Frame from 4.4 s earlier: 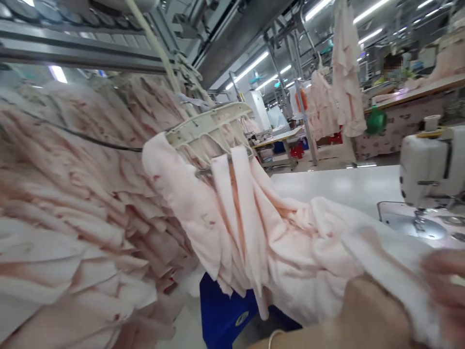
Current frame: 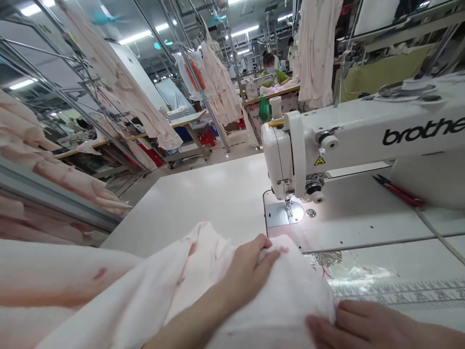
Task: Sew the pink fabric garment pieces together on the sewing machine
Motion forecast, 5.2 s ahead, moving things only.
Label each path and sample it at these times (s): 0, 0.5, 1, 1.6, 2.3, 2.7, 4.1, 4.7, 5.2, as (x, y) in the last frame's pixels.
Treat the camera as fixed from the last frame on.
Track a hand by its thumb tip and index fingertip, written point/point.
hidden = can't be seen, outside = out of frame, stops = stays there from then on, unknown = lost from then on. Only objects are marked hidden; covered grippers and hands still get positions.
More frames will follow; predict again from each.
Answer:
pale pink fleece garment: (200, 291) (202, 278) (203, 273) (206, 266) (227, 223) (224, 224) (227, 262) (229, 238) (228, 234)
left hand: (274, 247)/(269, 254) (273, 239)/(273, 248) (270, 240)/(270, 247) (293, 290)/(287, 248) (290, 251)/(290, 217) (288, 250)/(288, 217) (279, 241)/(287, 241) (289, 247)/(294, 238) (292, 240)/(297, 239)
right hand: (351, 336)/(312, 328) (341, 284)/(315, 272) unknown

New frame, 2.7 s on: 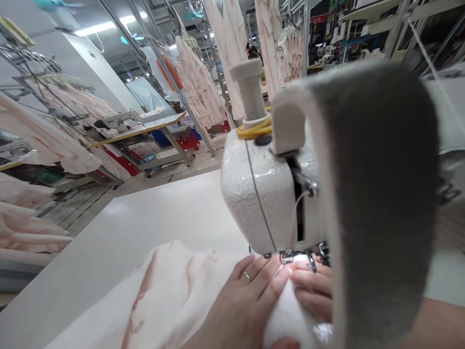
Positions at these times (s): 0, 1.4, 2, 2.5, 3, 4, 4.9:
pale pink fleece garment: (182, 305) outside outside outside (170, 346) (174, 315) (181, 317)
left hand: (295, 347)/(289, 273) outside outside/(306, 334) (303, 346)/(309, 327) outside/(310, 326) (295, 316)/(306, 311) outside
right hand: outside/(309, 316) outside outside outside outside outside/(329, 342) (343, 339)/(342, 347)

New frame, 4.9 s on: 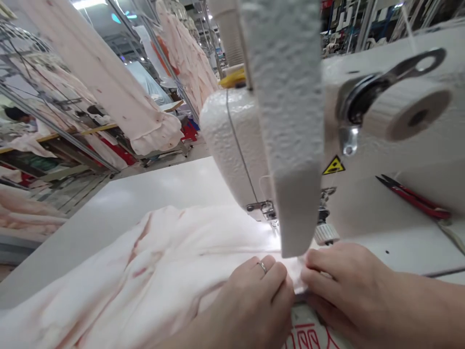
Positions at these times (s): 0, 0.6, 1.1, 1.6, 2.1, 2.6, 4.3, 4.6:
pale pink fleece garment: (171, 276) (155, 287) (158, 294) (146, 306) (150, 293) (147, 275) (148, 280) (105, 335)
left hand: (289, 306)/(286, 308) (282, 307)/(285, 310) (280, 319)/(293, 311) (275, 313)/(292, 293) (271, 309)/(290, 290) (257, 274)/(277, 267) (250, 243)/(274, 241) (252, 244)/(274, 242)
right hand: (318, 296)/(317, 304) (336, 316)/(329, 323) (313, 288)/(316, 306) (305, 279)/(312, 291) (309, 289)/(298, 297) (303, 257)/(287, 268) unknown

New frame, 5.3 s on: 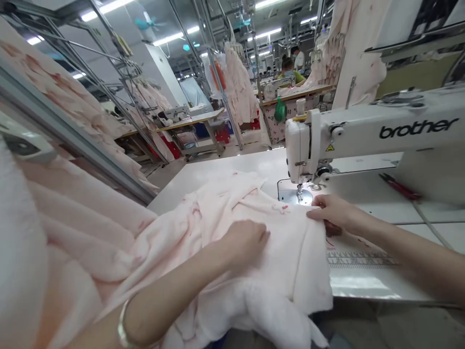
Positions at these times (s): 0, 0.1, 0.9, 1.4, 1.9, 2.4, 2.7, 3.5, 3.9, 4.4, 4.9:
pale pink fleece garment: (211, 247) (216, 246) (240, 237) (242, 230) (244, 228) (245, 223) (247, 222) (244, 221) (236, 220) (240, 207) (240, 200)
left hand: (267, 229)/(259, 241) (279, 254)/(263, 271) (290, 272)/(272, 274) (321, 224)/(321, 227) (316, 222)/(317, 224) (318, 223)/(317, 226) (322, 221)/(312, 224) (318, 220)/(315, 226) (300, 214)/(299, 219) (297, 207)/(299, 207) (293, 200)/(295, 205)
right hand: (309, 214)/(311, 214) (311, 214)/(313, 213) (322, 221)/(331, 220) (327, 220)/(330, 219) (331, 221)/(333, 224) (330, 220)/(337, 222) (331, 222)/(339, 224) (322, 219)/(323, 225) (313, 214)/(314, 218) (309, 204)/(307, 207) (315, 205)/(304, 203)

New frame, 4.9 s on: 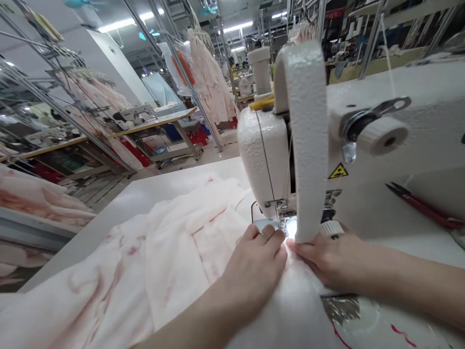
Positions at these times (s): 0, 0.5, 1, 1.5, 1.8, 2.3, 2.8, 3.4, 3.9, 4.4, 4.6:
pale pink fleece garment: (178, 271) (181, 257) (182, 252) (177, 257) (166, 293) (173, 271) (178, 255) (179, 255) (184, 250) (172, 273) (167, 288)
left hand: (277, 253)/(280, 257) (286, 275)/(285, 245) (284, 269)/(283, 243) (288, 263)/(285, 238) (301, 317)/(287, 270) (253, 239)/(263, 245) (281, 279)/(287, 283) (292, 292)/(286, 249) (291, 264)/(283, 233) (275, 267)/(277, 244) (278, 269)/(280, 250)
right hand: (313, 255)/(295, 251) (320, 264)/(310, 267) (313, 259)/(293, 250) (315, 255)/(310, 261) (313, 257)/(298, 247) outside/(268, 343) unknown

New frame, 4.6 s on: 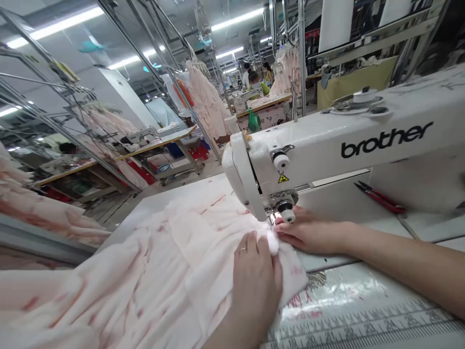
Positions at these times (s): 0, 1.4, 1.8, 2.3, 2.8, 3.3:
pale pink fleece garment: (182, 271) (180, 260) (181, 257) (186, 251) (183, 251) (181, 256)
left hand: (265, 256)/(266, 242) (258, 255)/(262, 257) (264, 263)/(271, 261) (270, 263)/(273, 250) (262, 241)/(271, 235) (259, 261)/(269, 255)
right hand: (282, 236)/(283, 238) (280, 236)/(283, 240) (283, 235)/(281, 239) (288, 230)/(279, 236) (282, 237)/(270, 235) (287, 237)/(268, 235)

